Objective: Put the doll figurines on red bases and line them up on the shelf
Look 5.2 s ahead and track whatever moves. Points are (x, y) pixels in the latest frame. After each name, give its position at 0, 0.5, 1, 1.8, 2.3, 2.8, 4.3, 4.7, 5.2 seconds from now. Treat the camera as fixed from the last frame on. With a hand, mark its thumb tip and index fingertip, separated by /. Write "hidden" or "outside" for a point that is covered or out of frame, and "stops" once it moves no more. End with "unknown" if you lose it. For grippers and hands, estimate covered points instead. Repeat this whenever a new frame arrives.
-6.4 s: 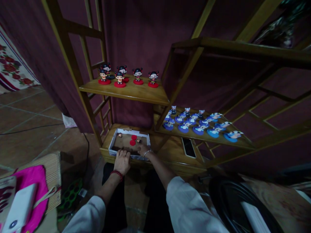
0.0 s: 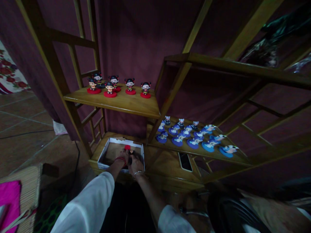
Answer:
black-haired doll figurine: (131, 153) (131, 153) (131, 157) (133, 156) (131, 156) (128, 160) (122, 165) stops
round red base: hidden hidden hidden (123, 154) (122, 158) (122, 164) (118, 169) stops
left hand: (132, 154)/(130, 150) (130, 154)/(128, 151) (129, 157)/(127, 153) (125, 160)/(124, 152) (126, 163)/(125, 155) (121, 170)/(120, 159) (115, 172)/(116, 166) stops
right hand: (130, 164)/(130, 157) (129, 163)/(129, 156) (131, 161)/(130, 154) (132, 157)/(132, 151) (129, 157)/(129, 150) (128, 161)/(127, 153) (122, 168)/(121, 158) stops

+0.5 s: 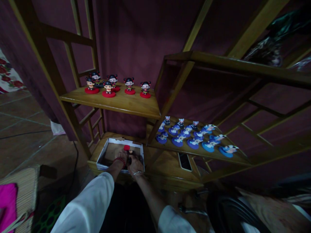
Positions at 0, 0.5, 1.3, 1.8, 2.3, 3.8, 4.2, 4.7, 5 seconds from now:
black-haired doll figurine: (131, 153) (130, 158) (133, 156) (130, 157) (127, 161) (121, 166) stops
round red base: hidden hidden (123, 155) (122, 159) (122, 166) (117, 171) stops
left hand: (129, 154)/(128, 152) (128, 157)/(127, 154) (124, 161)/(124, 152) (125, 164)/(124, 156) (120, 171)/(119, 160) (114, 174)/(116, 167) stops
right hand: (129, 163)/(129, 157) (130, 162)/(129, 155) (131, 157)/(131, 152) (129, 158)/(128, 150) (127, 162)/(126, 154) (122, 169)/(120, 159) stops

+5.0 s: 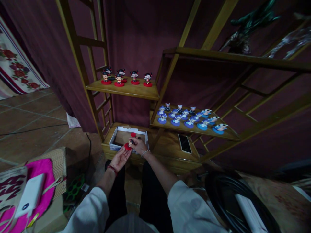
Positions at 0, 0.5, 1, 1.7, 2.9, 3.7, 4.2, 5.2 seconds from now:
left hand: (125, 149)/(126, 145) (125, 149)/(126, 146) (125, 148)/(126, 147) (124, 149)/(126, 147) (124, 149)/(126, 148) (123, 145)/(126, 145) (123, 144)/(125, 143) (124, 142)/(125, 141)

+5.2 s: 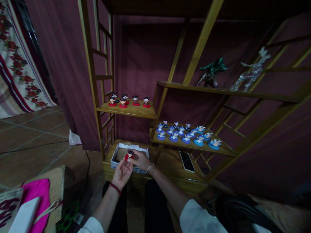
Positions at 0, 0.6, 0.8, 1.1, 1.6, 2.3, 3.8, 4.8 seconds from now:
black-haired doll figurine: (130, 154) (129, 158) (130, 158) (130, 158) (130, 157) (131, 152) (129, 138) (132, 123)
round red base: (127, 158) (127, 162) (128, 163) (128, 162) (129, 161) (130, 156) (127, 141) (130, 127)
left hand: (126, 159)/(127, 157) (125, 163)/(127, 162) (125, 163)/(127, 162) (126, 163)/(127, 161) (126, 162)/(127, 161) (129, 156)/(127, 153) (126, 144)/(123, 139) (126, 131)/(126, 125)
right hand: (128, 160)/(128, 154) (128, 163)/(127, 160) (128, 163)/(128, 161) (128, 163)/(127, 160) (128, 164)/(128, 159) (130, 158)/(129, 152) (127, 145)/(128, 137) (129, 130)/(130, 124)

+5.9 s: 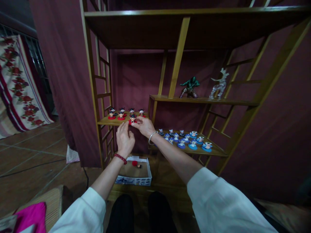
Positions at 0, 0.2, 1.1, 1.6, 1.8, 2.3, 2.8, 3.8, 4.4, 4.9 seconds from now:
left hand: (131, 132)/(131, 121) (131, 131)/(132, 120) (131, 125)/(133, 121) (131, 124)/(132, 120) (131, 124)/(132, 121) stops
right hand: (131, 124)/(133, 121) (131, 123)/(134, 121) (131, 121)/(133, 119) (131, 120)/(133, 115) (131, 120)/(134, 114) (132, 120)/(134, 114) (131, 119)/(133, 116) stops

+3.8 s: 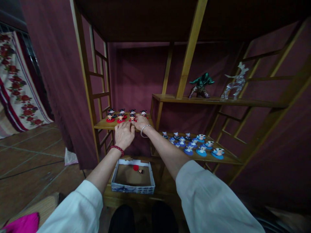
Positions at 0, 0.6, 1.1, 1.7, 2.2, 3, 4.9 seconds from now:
left hand: (133, 126)/(133, 123) (134, 127)/(133, 123) (133, 127)/(133, 123) (131, 135)/(134, 128) (133, 160)/(135, 154) (132, 188)/(134, 189) (130, 170)/(130, 170)
right hand: (132, 122)/(134, 118) (133, 123)/(134, 119) (133, 123)/(135, 119) (137, 124)/(135, 120) (133, 153)/(128, 152) (137, 181)/(136, 181) (137, 171)/(134, 166)

